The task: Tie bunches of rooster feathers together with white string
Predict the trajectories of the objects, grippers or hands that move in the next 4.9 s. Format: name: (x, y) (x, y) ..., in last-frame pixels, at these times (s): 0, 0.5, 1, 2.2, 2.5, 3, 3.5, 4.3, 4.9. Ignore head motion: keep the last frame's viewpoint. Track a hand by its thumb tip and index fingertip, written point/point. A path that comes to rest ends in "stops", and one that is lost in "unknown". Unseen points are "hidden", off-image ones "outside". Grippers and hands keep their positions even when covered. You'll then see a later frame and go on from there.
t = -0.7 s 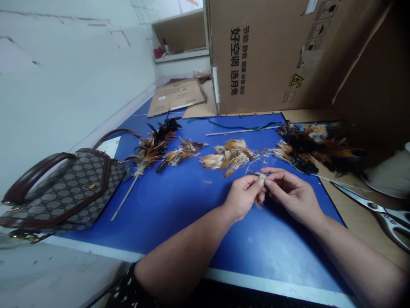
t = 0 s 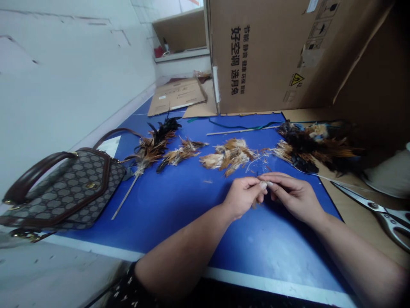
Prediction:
small bunch of brown rooster feathers: (263, 187) (264, 186) (264, 185) (263, 182) (258, 178) (263, 183) (263, 185) (263, 187) (249, 175)
left hand: (269, 183)/(266, 193) (270, 185)/(267, 193) (269, 184)/(267, 191) (266, 180)/(267, 186) (263, 177)/(262, 182) (267, 183)/(264, 192) (267, 183)/(266, 190) (268, 186)/(268, 192) (253, 169)/(254, 173)
right hand: (268, 183)/(260, 180) (267, 187)/(261, 180) (274, 178)/(270, 178) (283, 168)/(280, 172) (279, 198)/(279, 195) (271, 183)/(267, 177) (285, 169)/(286, 173) (272, 184)/(274, 190) (278, 174)/(277, 176)

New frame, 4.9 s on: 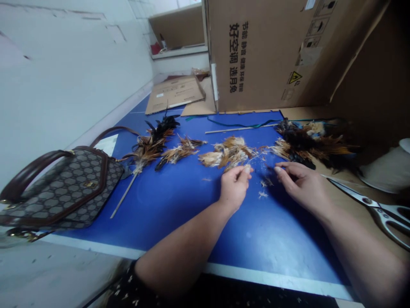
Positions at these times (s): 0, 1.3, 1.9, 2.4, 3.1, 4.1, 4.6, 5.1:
small bunch of brown rooster feathers: (247, 172) (261, 179) (264, 184) (253, 183) (261, 193) (254, 186) (251, 184) (251, 184)
white string: (325, 176) (340, 182) (288, 169) (283, 165) (349, 185) (336, 158) (329, 157) (325, 156)
left hand: (251, 166)/(252, 171) (262, 176)/(266, 181) (266, 181)/(267, 187) (257, 169)/(257, 175) (274, 182)/(265, 182) (262, 173)/(260, 181) stops
right hand: (276, 171)/(275, 173) (282, 174)/(282, 176) (299, 167)/(300, 166) (300, 162)/(301, 160) outside (264, 174)/(255, 173) (282, 167)/(285, 177) (277, 169)/(273, 162)

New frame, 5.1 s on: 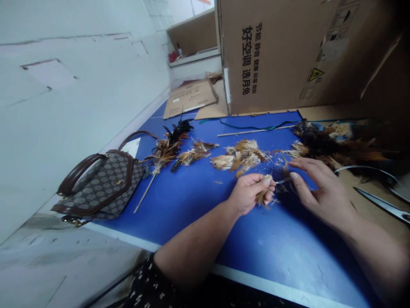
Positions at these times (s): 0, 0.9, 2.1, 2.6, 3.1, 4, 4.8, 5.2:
small bunch of brown rooster feathers: (263, 191) (269, 199) (266, 194) (266, 194) (269, 199) (284, 204) (276, 200) (274, 186)
white string: (346, 168) (344, 168) (336, 169) stops
left hand: (274, 179)/(272, 186) (285, 191)/(280, 200) (276, 183)/(275, 192) (278, 184)/(275, 192) (283, 189)/(279, 196) (284, 205)/(283, 217) (274, 199)/(275, 207) (278, 183)/(275, 192)
right hand: (292, 177)/(288, 169) (282, 187)/(280, 190) (278, 187)/(266, 177) (278, 187)/(269, 177) (280, 184)/(281, 190) (280, 194)/(287, 202) (282, 195)/(283, 200) (281, 189)/(281, 195)

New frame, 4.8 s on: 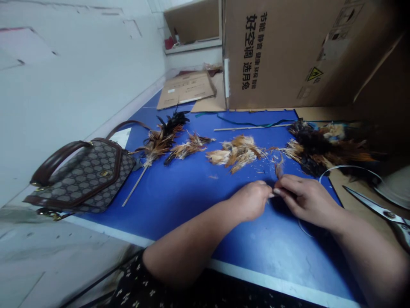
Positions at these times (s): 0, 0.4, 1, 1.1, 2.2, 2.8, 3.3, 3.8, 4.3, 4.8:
small bunch of brown rooster feathers: (270, 196) (270, 182) (266, 180) (266, 180) (264, 179) (265, 186) (269, 195) (272, 207) (275, 230) (266, 194)
white string: (330, 169) (330, 169) (325, 171) (325, 171) (323, 172) (323, 172) (323, 172) (299, 194) (322, 175) (327, 172)
left hand: (268, 195)/(269, 203) (274, 179)/(271, 188) (272, 176)/(268, 181) (271, 176)/(267, 181) (270, 175)/(263, 178) (272, 180)/(265, 178) (282, 186)/(274, 188) (288, 199)/(273, 203) (293, 229)/(279, 230) (277, 185)/(270, 190)
right hand: (277, 192)/(278, 196) (277, 185)/(276, 191) (272, 190)/(270, 196) (272, 190)/(270, 196) (269, 193)/(260, 185) (271, 185)/(269, 185) (276, 175)/(276, 179) (289, 178)/(290, 184) (263, 184)/(269, 192) (280, 177)/(285, 185)

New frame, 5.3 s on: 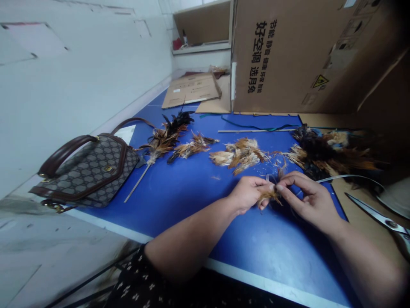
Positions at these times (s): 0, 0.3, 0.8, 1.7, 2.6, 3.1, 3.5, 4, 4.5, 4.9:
small bunch of brown rooster feathers: (268, 196) (268, 194) (268, 197) (271, 190) (273, 191) (273, 190) (274, 190) (274, 190) (271, 187) (267, 184)
left hand: (281, 185)/(274, 191) (278, 184)/(273, 187) (280, 187)/(272, 186) (277, 183)/(273, 182) (278, 185)/(275, 184) (278, 184)/(276, 183) (279, 186)/(277, 184) (279, 187)/(276, 185) (274, 183)/(272, 182) (270, 180)/(268, 179)
right hand: (279, 188)/(281, 191) (278, 193)/(276, 191) (278, 187)/(277, 184) (277, 186)/(274, 185) (278, 188)/(278, 191) (280, 185)/(277, 187) (279, 188)/(278, 191) (280, 186)/(280, 190) (286, 176)/(287, 180) (288, 185)/(293, 191)

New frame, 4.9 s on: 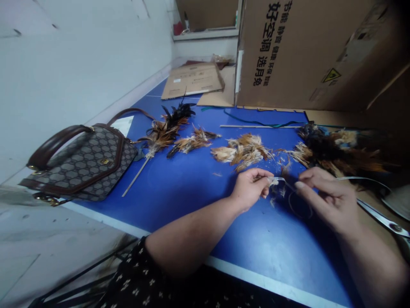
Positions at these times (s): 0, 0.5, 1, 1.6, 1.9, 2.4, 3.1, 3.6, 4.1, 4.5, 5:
small bunch of brown rooster feathers: (271, 183) (273, 186) (276, 189) (264, 181) (266, 186) (270, 191) (275, 197) (274, 197) (269, 183) (272, 186) (270, 188)
white string: (341, 178) (329, 181) (337, 179) (323, 182) (323, 181) (329, 181) (328, 179) (329, 178) stops
left hand: (274, 179)/(272, 177) (279, 183)/(275, 181) (282, 186)/(277, 184) (267, 172)/(262, 173) (273, 175)/(266, 175) (280, 180)/(271, 181) (282, 186)/(273, 189) (281, 185)/(272, 189) (271, 170)/(268, 166) (276, 169)/(272, 184) (279, 180)/(272, 180)
right hand: (294, 185)/(298, 192) (279, 186)/(279, 187) (284, 184)/(285, 187) (275, 187)/(275, 190) (275, 187)/(275, 190) (279, 189)/(284, 194) (281, 187)/(284, 192) (280, 187)/(283, 192) (281, 186)/(285, 193) (285, 184)/(284, 189) (282, 186)/(280, 190)

